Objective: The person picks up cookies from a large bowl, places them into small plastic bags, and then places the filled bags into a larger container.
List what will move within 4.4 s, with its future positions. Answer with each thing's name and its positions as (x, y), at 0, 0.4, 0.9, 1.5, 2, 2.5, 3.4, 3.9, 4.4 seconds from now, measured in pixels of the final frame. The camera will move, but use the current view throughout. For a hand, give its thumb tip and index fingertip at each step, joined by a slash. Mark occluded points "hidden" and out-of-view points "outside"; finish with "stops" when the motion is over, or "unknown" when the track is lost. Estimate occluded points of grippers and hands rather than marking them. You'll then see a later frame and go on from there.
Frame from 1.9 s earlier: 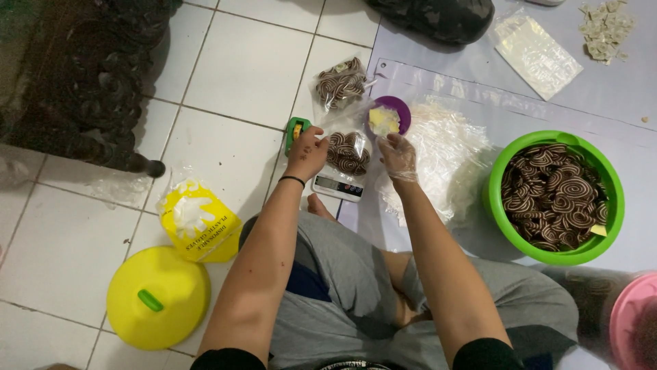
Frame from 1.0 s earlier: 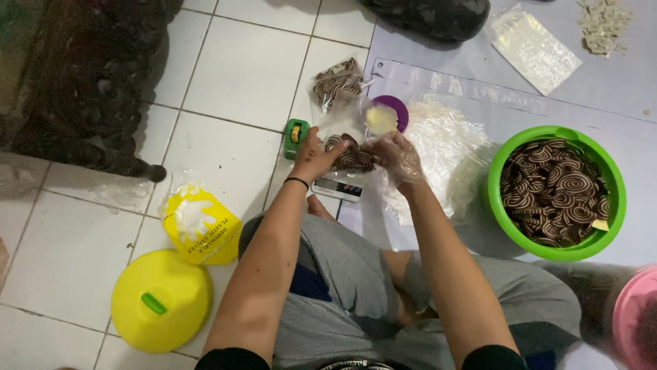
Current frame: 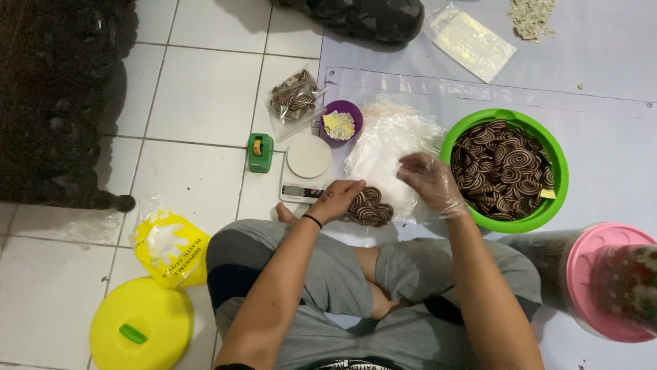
clear plastic bag of spiral cookies: (370, 202) (370, 205) (367, 212) (363, 209) (376, 205) (382, 206) (304, 170) (300, 160) (303, 158)
left hand: (363, 180)/(364, 187) (363, 176)/(369, 190) (361, 176)/(366, 192) (355, 175)/(361, 189) (361, 179)/(373, 189) (366, 173)/(378, 189) (272, 142)/(283, 155) (278, 146)/(281, 157) (280, 148)/(282, 156)
right hand: (394, 175)/(397, 160) (411, 152)/(397, 179) (383, 199)/(371, 206) (370, 214)/(371, 209) (454, 165)/(455, 161) (495, 186)/(513, 172) (320, 150)/(321, 149) (319, 141)/(319, 140) (324, 136)/(338, 131)

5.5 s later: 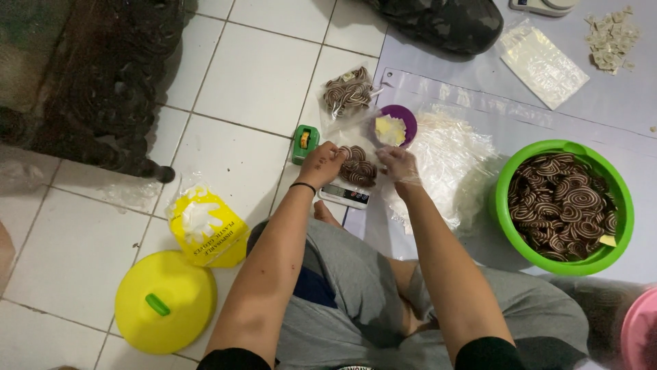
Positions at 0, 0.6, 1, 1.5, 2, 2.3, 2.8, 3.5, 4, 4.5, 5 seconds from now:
clear plastic bag of spiral cookies: (357, 162) (378, 175) (381, 188) (385, 183) (381, 189) (384, 194) (379, 190) (377, 199) (376, 199) (380, 196) (384, 199)
left hand: (343, 152)/(337, 153) (381, 167)/(378, 167) (378, 168)/(379, 172) (380, 160)/(381, 167) (377, 163)/(380, 169) (384, 170)/(385, 177) (370, 165)/(372, 173) (372, 169)/(369, 185) (372, 167)/(369, 184) (380, 159)/(380, 167) (377, 160)/(389, 170)
right hand: (377, 151)/(378, 150) (459, 135)/(448, 122) (431, 170)/(417, 173) (438, 153)/(437, 159) (430, 163)/(430, 154) (427, 177)/(423, 172) (431, 166)/(443, 166) (403, 193)/(396, 186) (385, 196)/(385, 187) (392, 191)/(387, 184) (421, 172)/(420, 174)

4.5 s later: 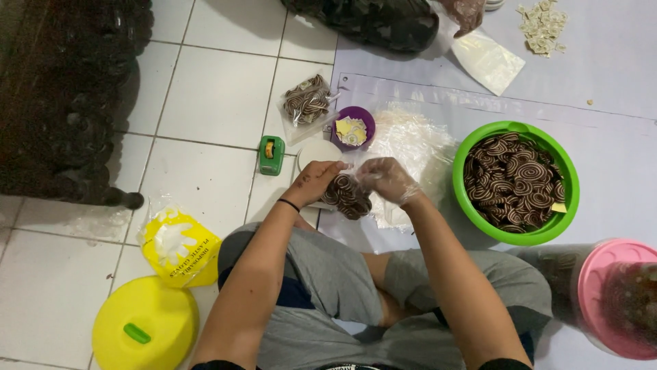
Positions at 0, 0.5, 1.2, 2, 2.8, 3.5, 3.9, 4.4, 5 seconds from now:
clear plastic bag of spiral cookies: (349, 193) (352, 195) (366, 189) (378, 188) (313, 167) (307, 157) stops
brown spiral cookie: hidden (370, 165) (403, 151) (397, 172) hidden hidden hidden hidden hidden
left hand: (343, 158)/(346, 166) (340, 159)/(353, 168) (361, 167)/(371, 173) (355, 162)/(372, 161) (297, 142)/(299, 144) (287, 135)/(287, 138) (291, 136)/(290, 138) (294, 138)/(292, 140) (300, 150)/(280, 143)
right hand: (359, 187)/(354, 181) (380, 165)/(380, 167) (408, 150)/(411, 152) (415, 182)/(409, 173) (322, 153)/(324, 151) (322, 150)/(334, 143) (328, 148)/(338, 144) (328, 149)/(332, 147) (324, 148)/(330, 140)

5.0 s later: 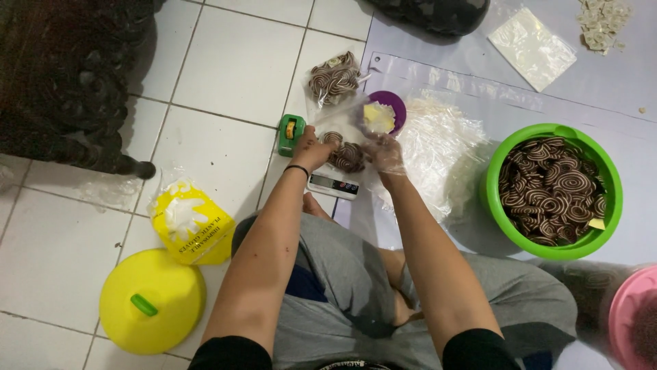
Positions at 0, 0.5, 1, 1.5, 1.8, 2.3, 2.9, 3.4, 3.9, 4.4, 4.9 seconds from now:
clear plastic bag of spiral cookies: (345, 150) (342, 149) (344, 151) (345, 152) (346, 158) (380, 174) (395, 178) (397, 181) (392, 183) stops
left hand: (334, 141)/(311, 130) (333, 137)/(307, 130) (331, 142)/(310, 132) (334, 145)/(312, 136) (345, 140)/(321, 138) (377, 141)/(379, 146) (395, 159)/(400, 163) (389, 156)/(394, 161) stops
right hand: (358, 140)/(365, 132) (356, 140)/(365, 128) (359, 137)/(368, 129) (362, 138)/(363, 136) (364, 140)/(365, 142) (400, 169)/(401, 156) (417, 173)/(420, 167) (518, 190)/(526, 186) (517, 210)/(516, 193) (547, 195)/(546, 185) (528, 185)/(538, 183)

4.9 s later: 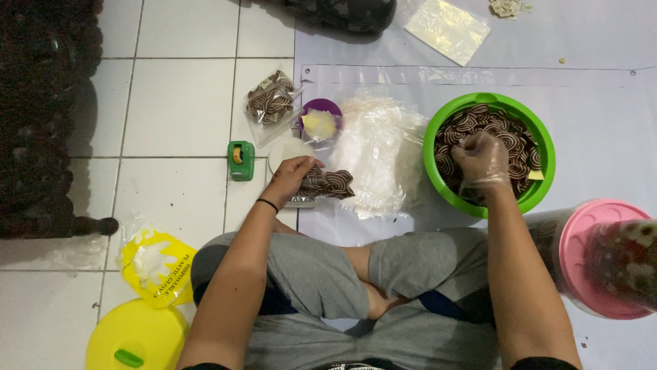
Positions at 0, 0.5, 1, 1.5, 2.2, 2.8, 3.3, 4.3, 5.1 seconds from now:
clear plastic bag of spiral cookies: (326, 179) (342, 187) (351, 192) (306, 159) (282, 158) (283, 153) (279, 146) (269, 122) (278, 127)
brown spiral cookie: hidden (447, 131) (366, 169) hidden hidden hidden hidden hidden hidden
left hand: (314, 157)/(323, 162) (334, 164)/(343, 165) (343, 177)/(354, 165) (281, 141)/(292, 134) (252, 141)/(249, 141) (257, 137)/(255, 136) (266, 130)/(248, 133) (256, 113)/(261, 111) (263, 117)/(267, 114)
right hand: (453, 151)/(463, 148) (451, 138)/(453, 124) (376, 159)/(372, 155) (329, 136)/(329, 137) (300, 135)/(314, 130) (304, 133)/(312, 129) (309, 129)/(305, 125) (318, 115)/(320, 120) (329, 108)/(325, 106)

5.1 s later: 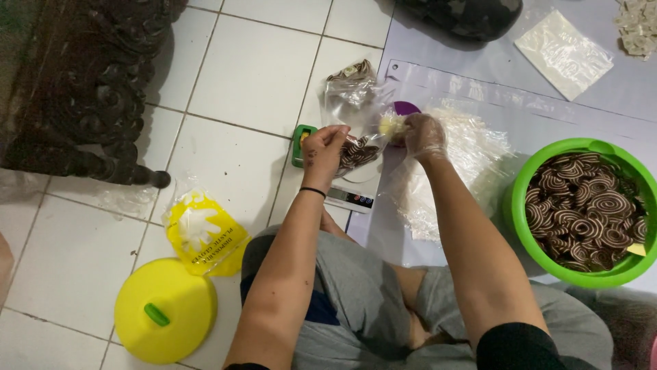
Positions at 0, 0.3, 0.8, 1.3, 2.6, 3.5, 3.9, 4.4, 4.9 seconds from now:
clear plastic bag of spiral cookies: (358, 144) (360, 147) (362, 147) (372, 162) (393, 211) (397, 221) (398, 220) (412, 222) (403, 235)
small paper label: hidden hidden hidden (424, 119) (397, 195) (397, 220) (398, 219) hidden hidden
left hand: (346, 130)/(349, 127) (350, 131)/(352, 128) (351, 132)/(354, 130) (357, 137)/(370, 138) (387, 176)/(402, 159) (387, 183)/(402, 182) (391, 179)/(410, 194) (409, 218)/(415, 185) (410, 209)/(418, 217)
right hand: (406, 126)/(401, 123) (403, 136)/(404, 139) (404, 144)/(403, 140) (430, 119)/(426, 119) (398, 200)/(401, 195) (442, 206)/(444, 201) (448, 203)/(444, 200) (423, 198)/(423, 210) (441, 210)/(441, 200)

